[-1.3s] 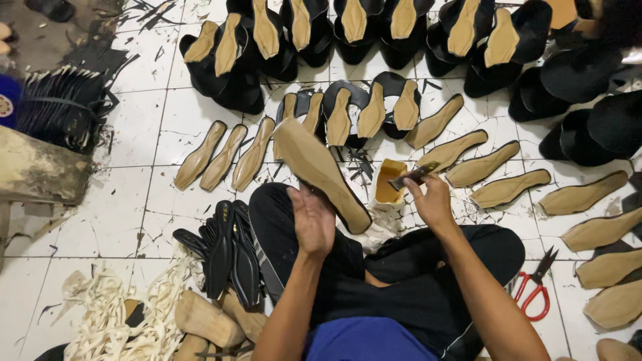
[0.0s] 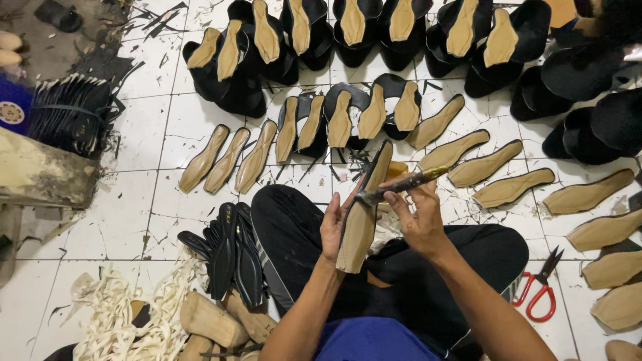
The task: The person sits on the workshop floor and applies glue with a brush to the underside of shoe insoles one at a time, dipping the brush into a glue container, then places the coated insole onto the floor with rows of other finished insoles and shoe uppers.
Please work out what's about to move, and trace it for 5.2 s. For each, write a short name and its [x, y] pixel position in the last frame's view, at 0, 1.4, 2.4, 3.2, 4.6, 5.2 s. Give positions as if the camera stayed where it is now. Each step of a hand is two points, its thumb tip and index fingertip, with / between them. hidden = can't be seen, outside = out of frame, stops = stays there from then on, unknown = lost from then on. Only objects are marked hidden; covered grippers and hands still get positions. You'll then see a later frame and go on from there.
glue brush: [403, 185] [432, 155] [524, 202] [496, 222] [507, 202] [435, 199]
tan insole with black edge: [361, 211] [371, 218] [471, 205] [565, 13] [529, 31] [529, 31]
left hand: [335, 193]/[368, 175] [349, 208]/[372, 188] [407, 225]/[404, 211] [539, 41]/[534, 38] [214, 257]/[206, 247] [229, 250]/[212, 241]
right hand: [387, 194]/[382, 188] [414, 156]/[415, 148] [526, 207]/[514, 199] [503, 223]/[495, 211] [503, 195]/[495, 195] [428, 200]/[425, 196]

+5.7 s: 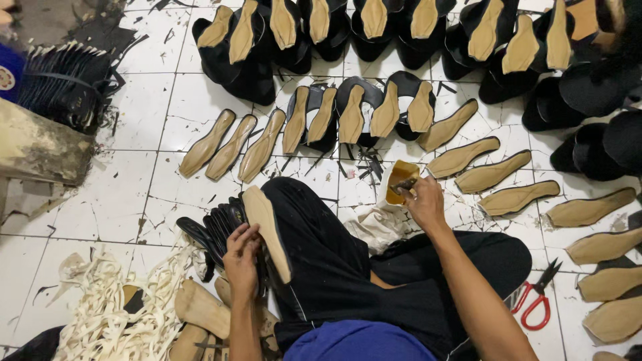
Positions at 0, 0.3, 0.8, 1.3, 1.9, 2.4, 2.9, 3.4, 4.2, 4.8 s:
glue brush: [405, 186] [414, 179] [476, 170] [451, 172] [392, 257] [387, 285] [406, 187] [446, 175] [394, 232] [401, 225]
tan insole with black edge: [266, 231] [276, 226] [349, 223] [399, 236] [369, 206] [351, 193] [335, 219] [364, 224] [378, 210] [370, 210]
left hand: [254, 239]/[256, 227] [272, 233]/[259, 227] [323, 216]/[336, 192] [369, 218]/[382, 188] [353, 198]/[350, 164] [337, 180]/[349, 165] [284, 201]/[314, 173] [329, 214]/[354, 188] [344, 190]/[374, 170] [345, 191]/[365, 166]
right hand: [399, 191]/[403, 185] [407, 188]/[411, 185] [453, 177]/[451, 172] [429, 178]/[427, 169] [378, 258]/[375, 248] [377, 274]/[374, 268] [400, 191]/[404, 189] [430, 184]/[427, 180] [379, 240]/[377, 231] [384, 223]/[383, 215]

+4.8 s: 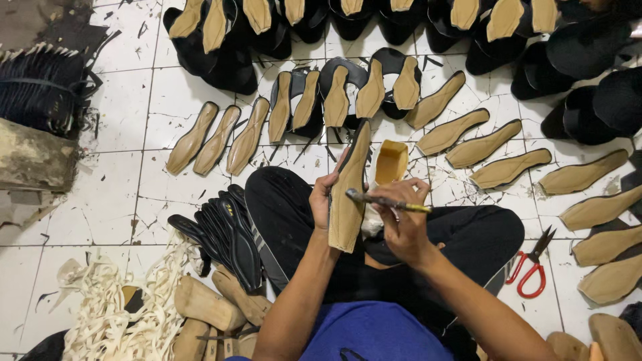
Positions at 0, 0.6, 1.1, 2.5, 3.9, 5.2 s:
glue brush: [387, 203] [365, 243] [434, 185] [499, 198] [416, 174] [394, 163]
tan insole with black edge: [349, 189] [349, 187] [379, 177] [624, 39] [569, 52] [569, 52]
tan insole with black edge: hidden hidden hidden hidden [239, 230] [264, 204]
left hand: [330, 174]/[349, 147] [332, 178]/[350, 149] [341, 169]/[373, 165] [545, 86]/[544, 86] [242, 229]/[223, 220] [263, 203]/[242, 188]
right hand: [371, 202]/[368, 194] [360, 235]/[353, 225] [424, 190]/[416, 184] [504, 203]/[492, 197] [411, 177]/[405, 175] [391, 171]/[394, 166]

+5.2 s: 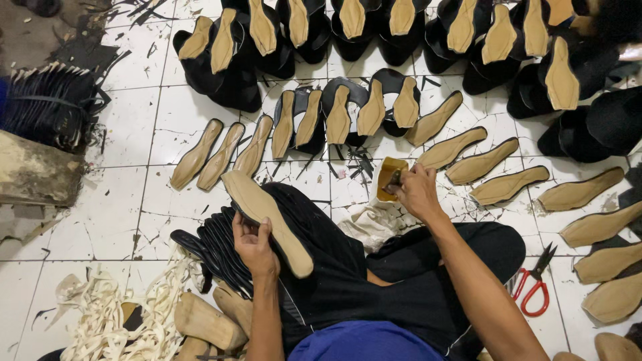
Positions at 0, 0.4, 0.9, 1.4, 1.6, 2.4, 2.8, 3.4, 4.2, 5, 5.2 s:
glue brush: [395, 180] [414, 186] [426, 162] [382, 228] [374, 256] [387, 280] [426, 195] [404, 183] [400, 191] [388, 215] [371, 261]
tan insole with black edge: [267, 221] [323, 226] [368, 236] [354, 207] [345, 205] [338, 195] [345, 196] [310, 242] [351, 224] [349, 218] [340, 209]
left hand: [266, 219]/[246, 204] [306, 218]/[320, 198] [357, 218]/[370, 193] [338, 196]/[352, 172] [337, 198]/[337, 168] [328, 186]/[334, 168] [324, 185]/[346, 173] [285, 227]/[315, 200] [327, 206]/[360, 185] [332, 200]/[357, 179] [322, 195]/[343, 171]
right hand: [392, 188]/[395, 183] [406, 193]/[410, 188] [407, 169]/[404, 163] [370, 235]/[366, 226] [368, 262]/[360, 252] [371, 262]/[365, 253] [406, 202]/[403, 195] [398, 193]/[406, 191] [386, 199]/[381, 194] [371, 217]/[370, 211] [362, 256]/[357, 245]

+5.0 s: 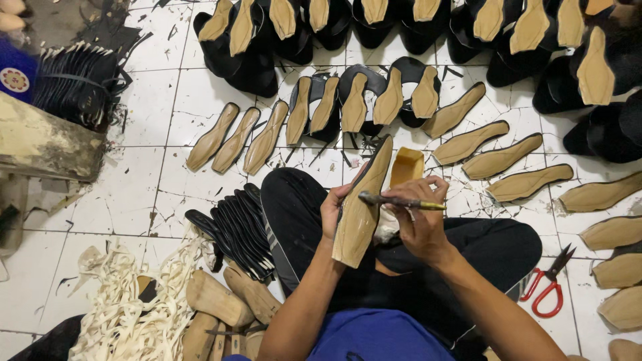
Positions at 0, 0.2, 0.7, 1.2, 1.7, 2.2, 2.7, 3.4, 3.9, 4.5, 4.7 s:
glue brush: [401, 203] [381, 248] [380, 260] [435, 167] [392, 235] [484, 200] [536, 218] [523, 232] [525, 220] [516, 198] [502, 190]
tan insole with black edge: [361, 204] [353, 195] [345, 190] [377, 216] [360, 199] [429, 219] [507, 144] [634, 60] stops
left hand: [345, 186]/[371, 167] [335, 181]/[357, 158] [323, 175]/[339, 153] [363, 205]/[386, 174] [342, 187]/[364, 164] [383, 225]/[400, 228] [468, 177]/[472, 164] [632, 78]/[625, 80] [558, 134]/[554, 124] [252, 191]/[248, 175] [225, 213]/[220, 200]
right hand: [384, 204]/[383, 198] [372, 243]/[368, 232] [373, 257]/[371, 245] [419, 168]/[420, 161] [377, 244]/[374, 236] [479, 208]/[476, 201] [546, 220]/[526, 202] [528, 234]/[522, 227] [535, 225]/[529, 218] [513, 197]/[506, 193] [499, 188]/[491, 188]

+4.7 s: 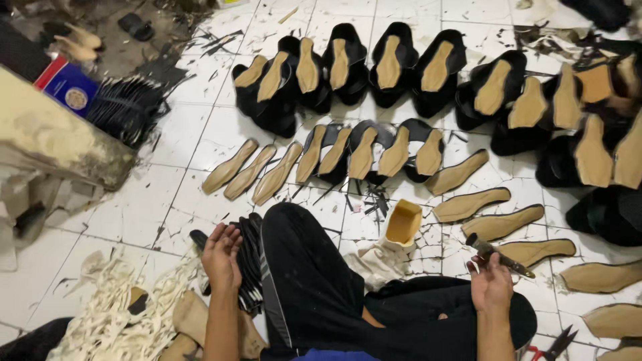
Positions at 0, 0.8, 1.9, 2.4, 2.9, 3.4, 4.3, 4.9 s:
glue brush: [500, 256] [473, 256] [469, 255] [470, 256] [469, 251] [406, 230] [435, 213] [373, 290]
tan insole with black edge: hidden [221, 246] [275, 251] [284, 256] [292, 257] [316, 265] [364, 275] [359, 242]
left hand: [227, 239]/[224, 226] [229, 256]/[218, 254] [261, 254]/[255, 245] [218, 267]/[189, 271] [286, 247]/[269, 229] [298, 244]/[317, 230] [360, 249]/[376, 230] [351, 231]/[356, 204]
right hand: [497, 254]/[489, 253] [477, 251]/[469, 252] [473, 251]/[465, 250] [473, 252]/[466, 252] [467, 249]/[462, 249] [399, 231]/[406, 230] [414, 216]/[414, 211] [357, 293]/[356, 283]

